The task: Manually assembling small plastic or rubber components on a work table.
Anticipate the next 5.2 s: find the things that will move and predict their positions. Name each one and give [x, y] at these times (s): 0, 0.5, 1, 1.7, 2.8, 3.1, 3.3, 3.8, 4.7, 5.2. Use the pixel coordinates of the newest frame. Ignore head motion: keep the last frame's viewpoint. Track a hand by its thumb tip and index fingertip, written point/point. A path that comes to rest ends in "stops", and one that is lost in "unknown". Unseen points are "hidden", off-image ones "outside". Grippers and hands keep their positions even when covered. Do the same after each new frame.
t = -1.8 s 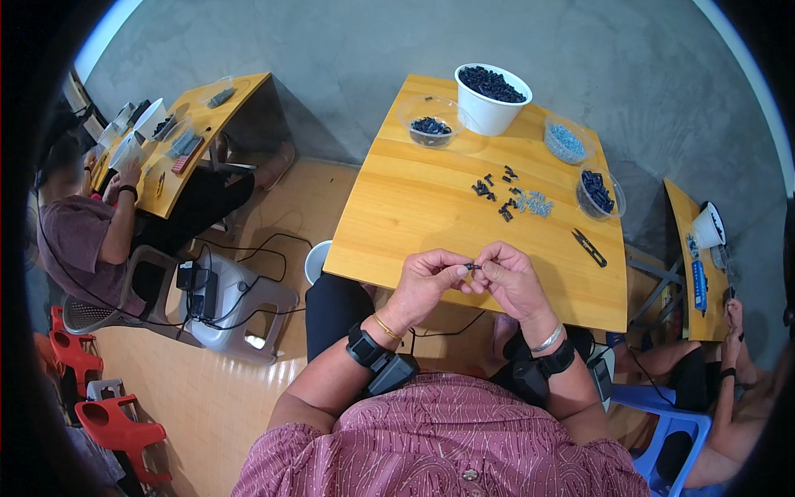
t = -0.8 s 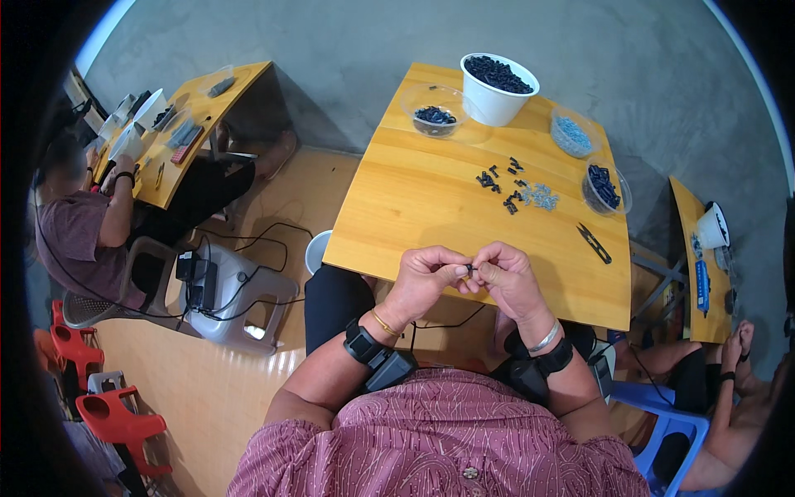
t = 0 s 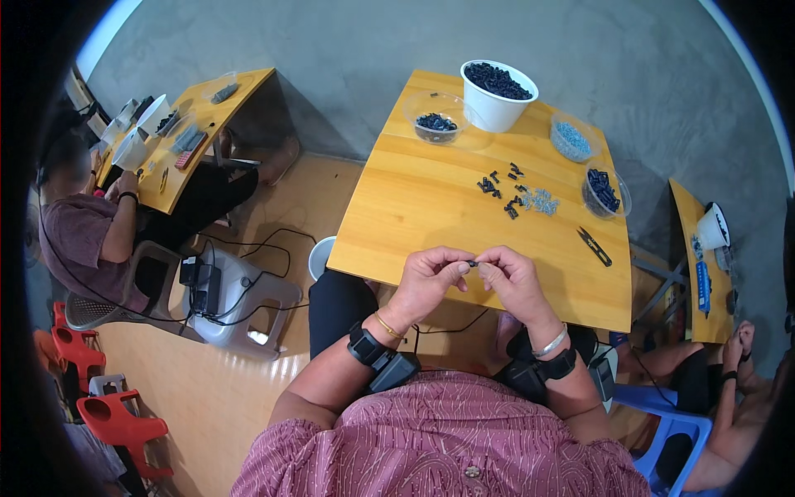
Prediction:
small dark blue plastic assembly: [472, 263] [484, 260] [485, 265] hidden [510, 268] [523, 283] [524, 289] [517, 285] [501, 270] [491, 252]
left hand: [463, 269]/[470, 261] [479, 266]/[479, 260] [477, 272]/[476, 269] [467, 272]/[467, 276] [502, 269]/[500, 275] [506, 288]/[510, 288] [507, 297]/[512, 296] [498, 295]/[503, 296] [484, 276]/[496, 280] [475, 259]/[484, 265]
right hand: [481, 269]/[477, 266] [487, 268]/[486, 264] [493, 237]/[489, 230] [477, 239]/[476, 247] [512, 278]/[518, 268] [532, 288]/[532, 283] [532, 292]/[527, 283] [530, 289]/[527, 275] [579, 232]/[580, 224] [581, 246]/[587, 240]

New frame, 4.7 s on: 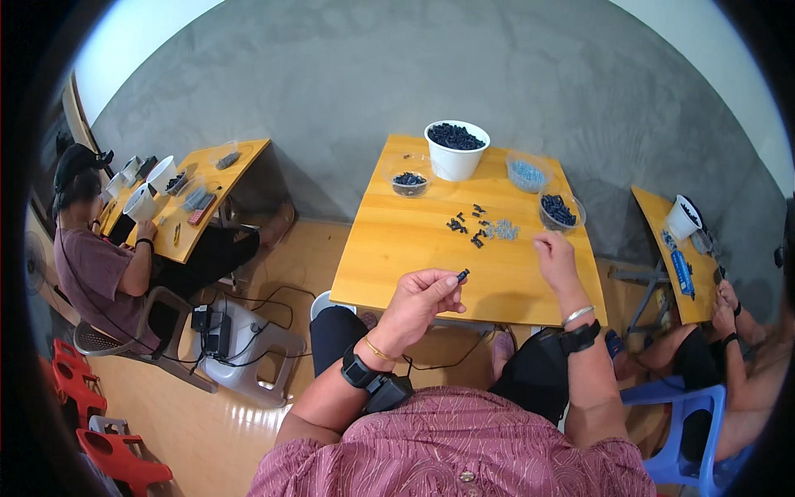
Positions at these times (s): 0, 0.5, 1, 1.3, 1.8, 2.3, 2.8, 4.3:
black thread snips: [554, 257] [551, 256] [543, 276] [498, 282] [474, 278] [472, 279] hidden [454, 284]
small dark blue plastic assembly: [462, 275] [452, 262] [448, 264] [450, 266] [451, 271] [454, 272] [454, 274] [441, 271]
left hand: [449, 281]/[460, 283] [440, 268]/[449, 273] [438, 274]/[444, 275] [440, 276]/[445, 276] [442, 281]/[447, 277] [445, 284]/[449, 278] [447, 285]/[448, 280] [434, 281]/[434, 278]
right hand: [535, 246]/[535, 240] [550, 264]/[554, 258] [536, 273]/[538, 273] [495, 290]/[488, 277] [479, 291]/[470, 270] [477, 293]/[469, 275] [477, 295]/[461, 261] [452, 288]/[442, 268]

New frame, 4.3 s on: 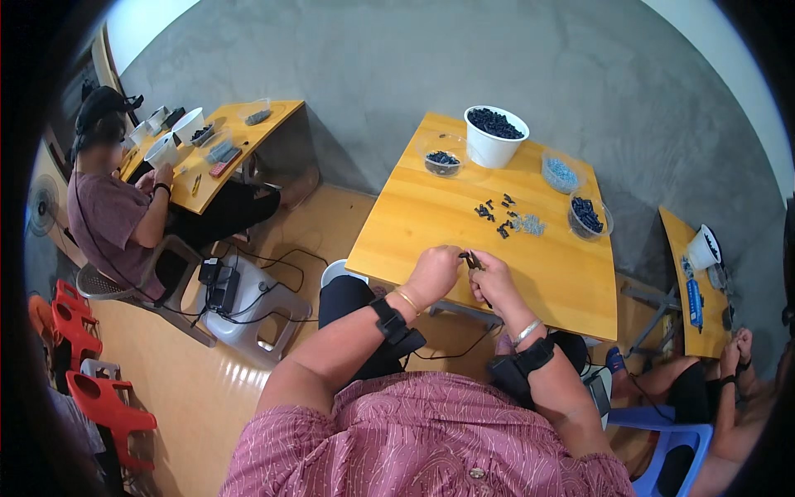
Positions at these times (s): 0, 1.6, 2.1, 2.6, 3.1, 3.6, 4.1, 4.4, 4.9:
black thread snips: [476, 270] [563, 268] stops
small dark blue plastic assembly: [463, 255] [481, 276] [478, 275] [475, 275] hidden hidden hidden hidden hidden
small dark blue plastic sleeve: hidden hidden hidden hidden hidden hidden [505, 195] [467, 256] [468, 263]
left hand: [456, 263]/[455, 261] [479, 279]/[480, 274] [473, 287]/[473, 287] [474, 280]/[472, 280] [478, 272]/[479, 275] [462, 265]/[465, 266] [464, 264]/[467, 264] [462, 260]/[466, 257] [463, 266]/[467, 264]
right hand: [472, 274]/[465, 252] [494, 274]/[492, 265] [487, 266]/[483, 260] [492, 264]/[493, 257] [564, 243]/[562, 238] [523, 212]/[524, 212] [503, 214]/[505, 211] [469, 260]/[467, 254] [525, 241]/[524, 238]

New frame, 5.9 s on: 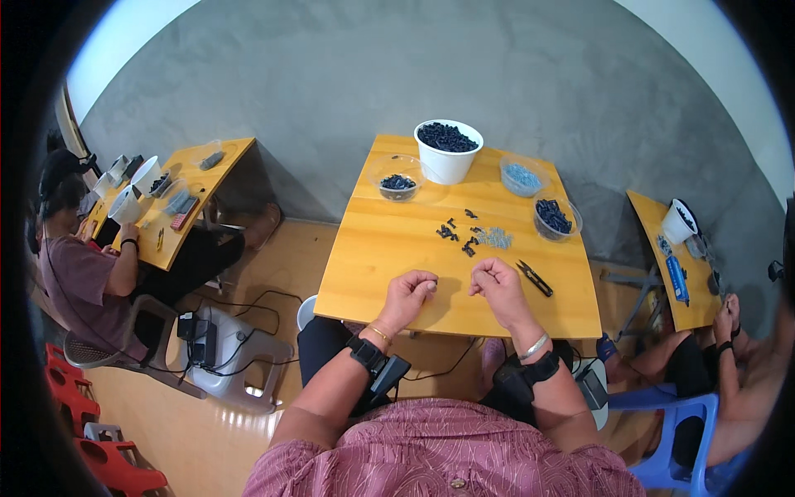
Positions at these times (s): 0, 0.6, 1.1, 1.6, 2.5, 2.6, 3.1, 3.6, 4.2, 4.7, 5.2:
small dark blue plastic sleeve: [435, 282] [454, 301] [445, 298] [432, 296] [445, 306] [444, 306] [443, 305] [446, 305] [446, 303] [446, 303] [435, 303]
tiny light blue plastic insert: hidden [492, 294] [482, 299] [472, 302] hidden hidden hidden [461, 302] [452, 302] [449, 302] hidden
left hand: [430, 286]/[434, 283] [444, 303]/[454, 294] [435, 301]/[447, 294] [420, 295]/[437, 295] [433, 306]/[446, 302] [432, 306]/[446, 302] [432, 306]/[443, 302] [434, 309]/[443, 301] [439, 310]/[442, 300] [437, 308]/[439, 303] [428, 306]/[430, 303]
right hand: [475, 275]/[473, 276] [494, 298]/[487, 292] [484, 297]/[477, 292] [474, 300]/[466, 300] [472, 299]/[466, 295] [471, 299]/[466, 294] [471, 300]/[469, 296] [464, 305]/[462, 298] [459, 304]/[459, 301] [457, 308]/[454, 292] [436, 313]/[439, 287]

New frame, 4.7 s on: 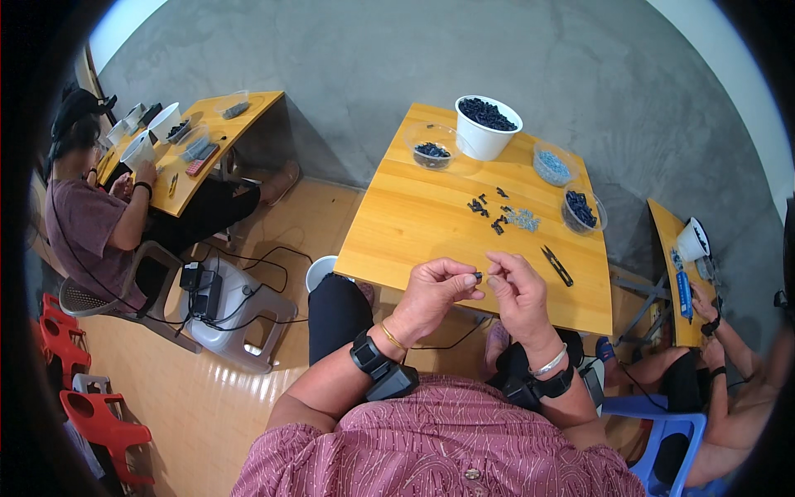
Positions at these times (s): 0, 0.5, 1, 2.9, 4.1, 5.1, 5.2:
small dark blue plastic sleeve: [477, 276] [463, 276] [449, 267] [482, 283] [479, 280] [472, 268] [472, 267]
small dark plastic plug: hidden hidden [497, 231] [491, 283] hidden hidden hidden
left hand: [468, 280]/[470, 276] [455, 278]/[457, 275] [442, 271]/[444, 267] [470, 285]/[477, 280] [472, 285]/[477, 281] [471, 276]/[475, 268] [470, 273]/[473, 268]
right hand: [490, 283]/[489, 265] [463, 286]/[469, 260] [501, 238]/[503, 236] [496, 285]/[498, 284] [487, 278]/[487, 283] [479, 276]/[477, 275] [480, 275]/[478, 274]

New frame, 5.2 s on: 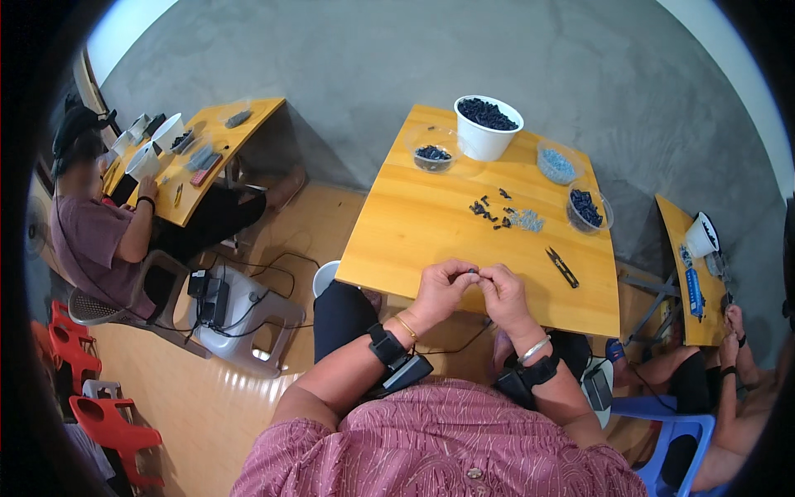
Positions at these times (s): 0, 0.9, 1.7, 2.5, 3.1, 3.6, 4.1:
small dark blue plastic sleeve: [473, 271] hidden hidden [486, 260] [485, 265] stops
left hand: [471, 277]/[474, 272] [473, 285]/[470, 287] [471, 285]/[470, 287] [477, 262]/[480, 269] [475, 270]/[477, 272] [479, 278]/[484, 277] [474, 276]/[478, 275]
right hand: [481, 279]/[479, 278] [481, 248]/[479, 244] [482, 256]/[477, 256] [492, 268]/[493, 261] [500, 267]/[497, 259] [500, 274]/[498, 265] [555, 276]/[563, 270]

